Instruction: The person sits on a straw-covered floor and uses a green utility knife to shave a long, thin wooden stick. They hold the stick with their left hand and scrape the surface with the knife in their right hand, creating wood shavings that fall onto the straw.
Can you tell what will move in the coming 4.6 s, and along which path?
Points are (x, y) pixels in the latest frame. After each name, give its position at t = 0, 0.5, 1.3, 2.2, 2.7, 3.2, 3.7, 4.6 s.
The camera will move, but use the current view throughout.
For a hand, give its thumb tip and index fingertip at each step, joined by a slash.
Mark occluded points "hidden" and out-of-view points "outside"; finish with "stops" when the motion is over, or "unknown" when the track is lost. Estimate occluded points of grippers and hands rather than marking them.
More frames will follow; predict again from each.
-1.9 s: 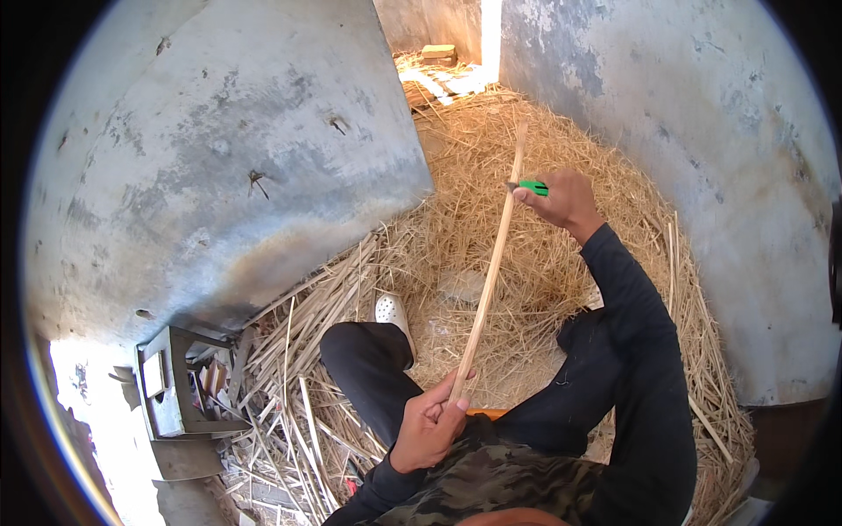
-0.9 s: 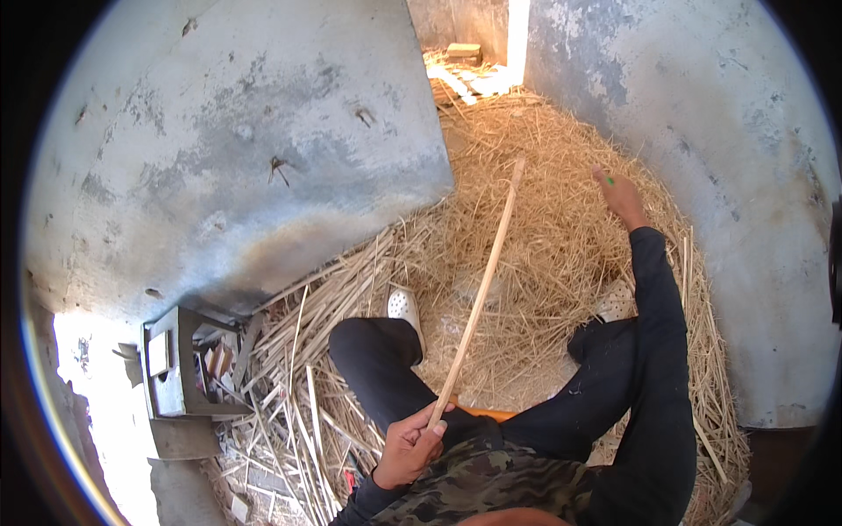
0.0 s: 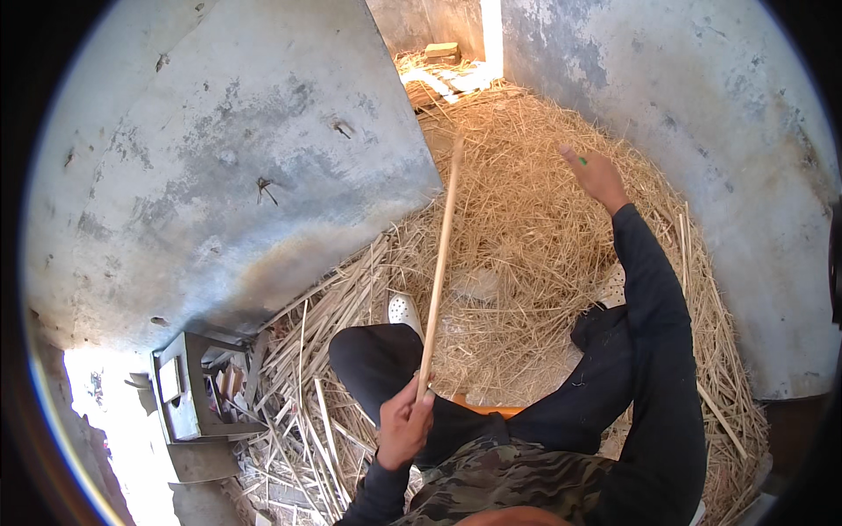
long thin wooden stick: (441, 268) (474, 235) (509, 274) (482, 238) (474, 225) (503, 280) (474, 243) (491, 265)
green utility knife: (580, 160) (497, 245) (559, 155) (499, 258) (501, 225) (556, 159) (507, 253) (534, 168)
left hand: (429, 395)/(429, 372) (469, 366)/(459, 336) (482, 415)/(480, 384) (475, 363)/(465, 334) (465, 369)/(451, 336) (478, 429)/(477, 399) (454, 373)/(446, 344) (456, 399)/(452, 370)
right hand: (565, 154)/(588, 183) (479, 277)/(518, 259) (551, 153)/(581, 175) (486, 271)/(517, 255) (482, 247)/(522, 229) (557, 154)/(582, 174) (494, 265)/(530, 253) (514, 181)/(550, 184)

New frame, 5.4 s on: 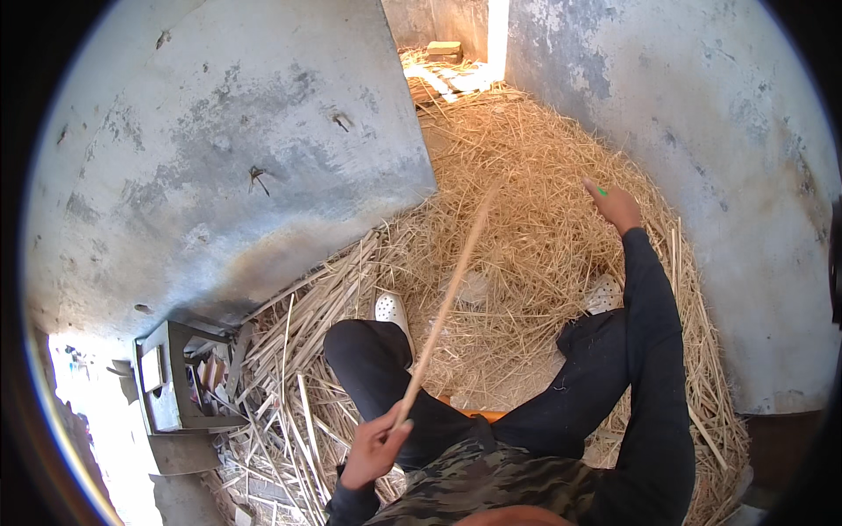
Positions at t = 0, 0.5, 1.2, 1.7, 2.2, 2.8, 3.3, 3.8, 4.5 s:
long thin wooden stick: (449, 301) (472, 223) (474, 250) (495, 333) (449, 224) (505, 282) (461, 253) (502, 281) (482, 243)
green utility knife: (601, 192) (484, 271) (497, 241) (570, 172) (519, 226) (549, 168) (482, 249) (547, 186) (488, 289)
left hand: (404, 425)/(401, 403) (456, 350)/(455, 323) (454, 389)/(447, 360) (456, 453)/(457, 431) (440, 348)/(451, 325) (478, 406)/(480, 378) (453, 382)/(450, 353) (462, 408)/(471, 388) (442, 338)/(459, 356)
right hand: (583, 179)/(604, 205) (470, 287)/(505, 271) (480, 263)/(520, 249) (556, 184)/(574, 189) (506, 234)/(517, 228) (515, 178)/(547, 200) (469, 266)/(502, 248) (544, 179)/(570, 186) (476, 306)/(505, 282)

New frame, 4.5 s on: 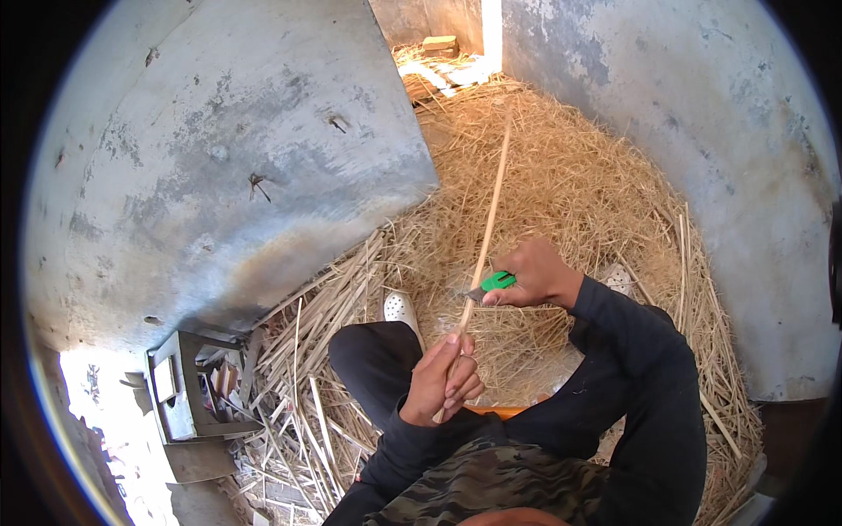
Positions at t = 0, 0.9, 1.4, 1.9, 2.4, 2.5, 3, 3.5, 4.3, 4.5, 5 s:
long thin wooden stick: (488, 237) (499, 267) (481, 278) (485, 238) (514, 276) (511, 280) (517, 291) (465, 242) (466, 254) (472, 260) (436, 315)
green utility knife: (496, 283) (534, 195) (605, 162) (512, 224) (552, 173) (550, 176) (597, 157) (496, 257) (500, 212) (512, 188) (604, 178)
left hand: (450, 334)/(468, 352) (455, 395)/(460, 417) (436, 407)/(441, 423) (471, 375)/(468, 391) (482, 419)/(485, 425) (481, 418)/(485, 425) (454, 429)/(452, 444) (443, 366)/(447, 386) (462, 384)/(461, 395) (468, 399)/(469, 407) (433, 437)/(434, 453)
right hand: (484, 300)/(514, 275) (523, 198)/(558, 201) (591, 151)/(611, 179) (486, 256)/(527, 251) (534, 179)/(560, 192) (534, 179)/(564, 188) (576, 153)/(597, 177) (483, 272)/(518, 255) (481, 234)/(523, 219) (499, 194)/(540, 195) (590, 168)/(608, 199)

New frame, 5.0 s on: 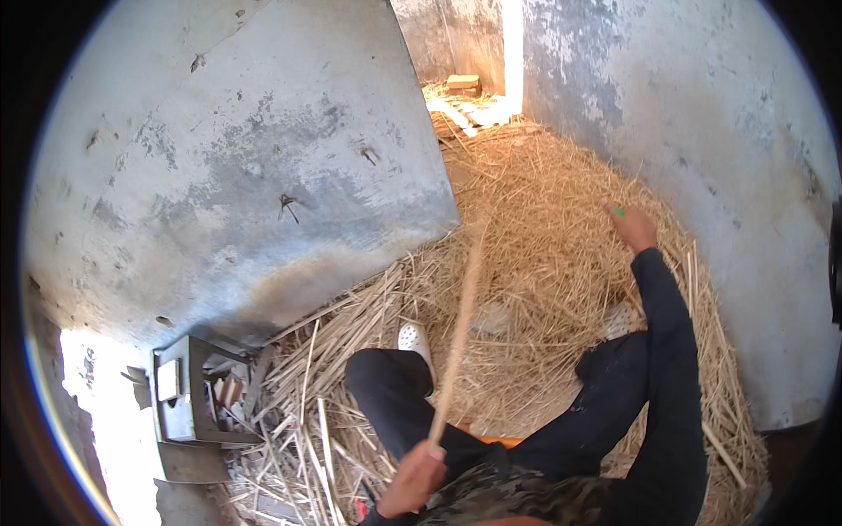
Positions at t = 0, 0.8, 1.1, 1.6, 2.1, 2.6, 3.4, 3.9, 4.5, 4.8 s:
long thin wooden stick: (462, 331) (499, 267) (508, 276) (488, 297) (511, 253) (512, 274) (533, 312) (486, 271) (502, 272) (518, 279)
green utility knife: (620, 212) (525, 257) (538, 235) (618, 203) (529, 269) (531, 267) (588, 196) (544, 265) (529, 251) (554, 219)
left hand: (451, 446)/(450, 461) (485, 393)/(470, 354) (488, 412)/(476, 370) (471, 418)/(466, 387) (488, 379)/(486, 345) (493, 407)/(485, 368) (484, 441)/(488, 407) (470, 393)/(460, 358) (481, 409)/(470, 371) (486, 427)/(476, 384)
right hand: (606, 202)/(624, 232) (506, 277)/(542, 262) (523, 242)/(549, 231) (603, 198)/(614, 215) (511, 296)/(542, 279) (521, 274)/(545, 270) (590, 194)/(612, 214) (529, 271)/(552, 267) (507, 275)/(539, 269) (537, 228)/(570, 230)

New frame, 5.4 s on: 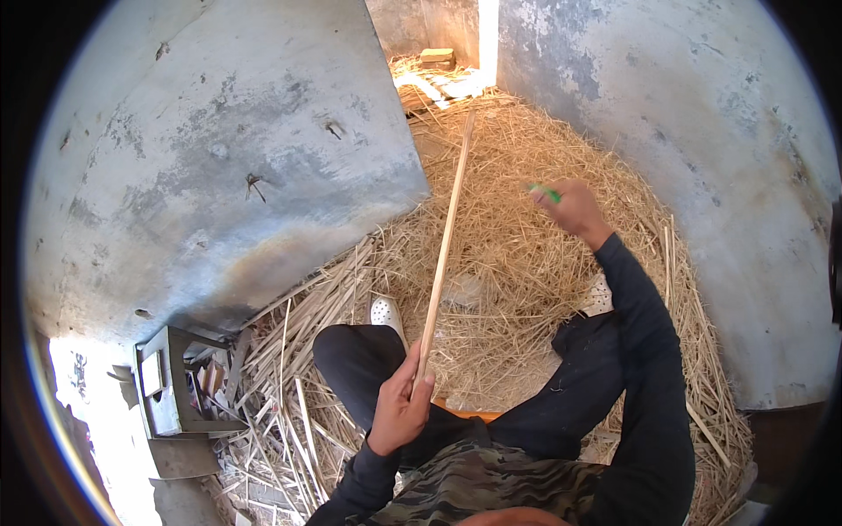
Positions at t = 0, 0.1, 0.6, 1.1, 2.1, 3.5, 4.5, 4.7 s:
long thin wooden stick: (446, 245) (467, 228) (468, 232) (490, 276) (453, 229) (475, 302) (457, 243) (484, 272)
green utility knife: (549, 193) (506, 242) (489, 236) (540, 176) (468, 256) (617, 172) (473, 255) (534, 171)
left hand: (431, 378)/(419, 341) (441, 370)/(429, 330) (442, 382)/(430, 334) (454, 418)/(447, 372) (437, 379)/(426, 338) (432, 424)/(429, 389) (435, 402)/(427, 362) (442, 418)/(439, 379)
right hand: (532, 198)/(550, 212) (495, 248)/(519, 242) (466, 266)/(500, 247) (523, 184)/(555, 189) (456, 262)/(472, 244) (592, 143)/(604, 176) (460, 256)/(490, 241) (513, 180)/(545, 189)

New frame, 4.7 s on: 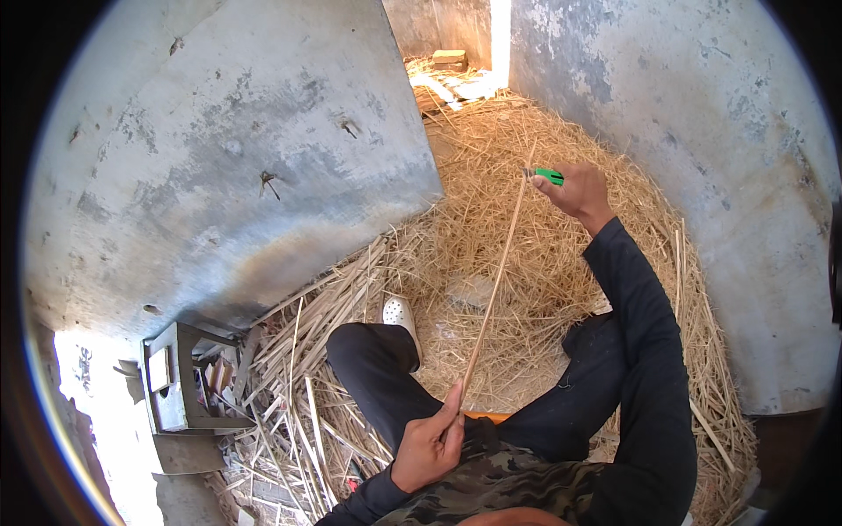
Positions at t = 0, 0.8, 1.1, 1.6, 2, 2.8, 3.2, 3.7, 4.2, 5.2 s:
long thin wooden stick: (500, 274) (480, 251) (473, 236) (480, 255) (479, 260) (479, 269) (466, 262) (467, 258) (494, 284) (477, 243)
green utility knife: (547, 175) (505, 231) (489, 266) (505, 221) (513, 211) (510, 223) (532, 218) (488, 250) (540, 184) (496, 251)
left hand: (457, 419)/(455, 380) (457, 384)/(448, 346) (451, 382)/(443, 342) (451, 402)/(446, 364) (440, 402)/(440, 360) (445, 417)/(447, 376) (439, 396)/(435, 363) (448, 399)/(441, 362) (450, 425)/(447, 387) (448, 389)/(439, 353)
right hand: (528, 183)/(558, 193) (483, 262)/(515, 254) (474, 283)/(512, 261) (488, 239)/(516, 238) (494, 227)/(527, 229) (503, 220)/(533, 226) (517, 226)/(540, 235) (477, 256)/(485, 241) (520, 197)/(549, 200) (481, 269)/(516, 255)

